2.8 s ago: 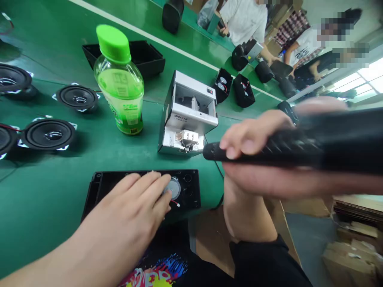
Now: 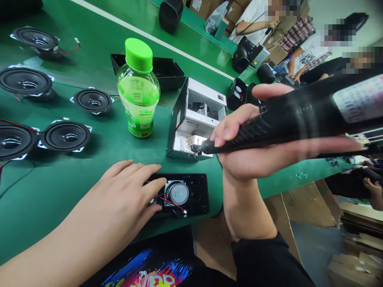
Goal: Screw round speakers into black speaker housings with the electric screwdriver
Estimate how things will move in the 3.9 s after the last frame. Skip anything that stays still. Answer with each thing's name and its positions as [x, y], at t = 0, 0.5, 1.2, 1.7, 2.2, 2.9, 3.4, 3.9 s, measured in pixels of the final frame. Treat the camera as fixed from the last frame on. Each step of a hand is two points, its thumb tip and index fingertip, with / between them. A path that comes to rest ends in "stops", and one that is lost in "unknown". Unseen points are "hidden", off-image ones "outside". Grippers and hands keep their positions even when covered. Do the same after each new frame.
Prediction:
black electric screwdriver: [299, 116] [317, 145] hidden [328, 109] [343, 119] [339, 107] [286, 169] [221, 245]
black speaker housing: [162, 195] [172, 191] [198, 201] [167, 200] [162, 204] [163, 198] [154, 207] [147, 207]
left hand: [152, 199]/[163, 186] [169, 199]/[177, 175] [195, 110]/[192, 97] [151, 208]/[162, 177] [146, 216]/[155, 176] [142, 224]/[152, 175] [139, 218]/[158, 173] [140, 218]/[159, 172]

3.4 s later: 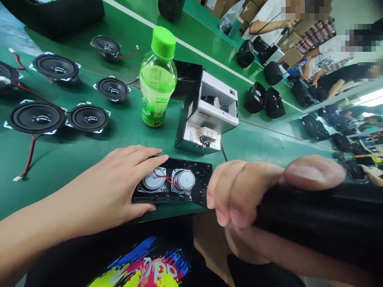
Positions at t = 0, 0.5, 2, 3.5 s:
black electric screwdriver: [302, 138] [237, 196] hidden [258, 117]
left hand: [147, 200]/[168, 159] [148, 200]/[169, 159] [140, 185]/[153, 174] [149, 187]/[157, 174]

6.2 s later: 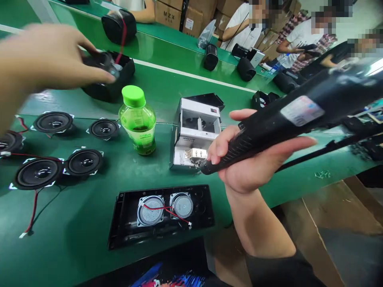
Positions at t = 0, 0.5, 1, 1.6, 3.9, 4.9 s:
black electric screwdriver: [287, 120] hidden outside outside [152, 178] [224, 156]
black speaker housing: [163, 214] [163, 214] [160, 214] [165, 211] [173, 208] [175, 206]

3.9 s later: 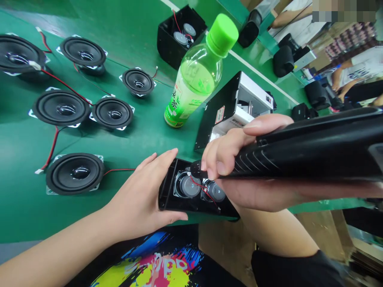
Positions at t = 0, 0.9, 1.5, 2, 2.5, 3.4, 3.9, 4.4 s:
left hand: [186, 214]/[179, 150] [182, 209]/[177, 151] [177, 203]/[172, 150] [178, 203]/[174, 149] [175, 197]/[175, 151] [185, 212]/[181, 150] [180, 207]/[179, 150] [175, 203]/[176, 145]

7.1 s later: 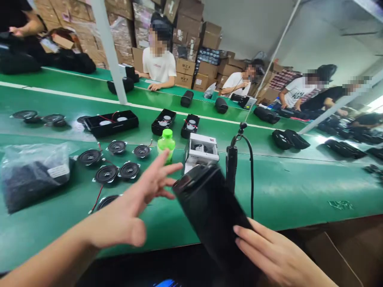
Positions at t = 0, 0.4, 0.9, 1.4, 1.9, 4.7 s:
black speaker housing: hidden [193, 219] [193, 221] [182, 209] [187, 213] [187, 213]
round speaker with red wire: [107, 203] [107, 203] [106, 205] [153, 191] [203, 196] [194, 199]
round speaker with red wire: [129, 170] [129, 170] [129, 170] [129, 170] [129, 170] [170, 205]

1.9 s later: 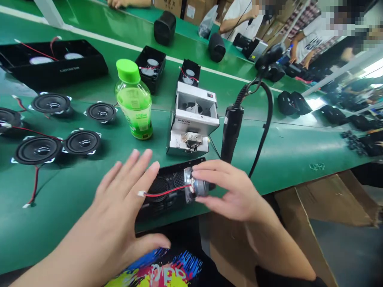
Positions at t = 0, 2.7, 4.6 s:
round speaker with red wire: [196, 184] [182, 180] hidden
round speaker with red wire: [82, 143] [145, 196] [154, 195]
left hand: [168, 237]/[155, 165] [134, 206]/[140, 174] [148, 202]/[157, 190]
right hand: [193, 198]/[186, 181] [181, 182]/[178, 181] [180, 182]/[177, 187]

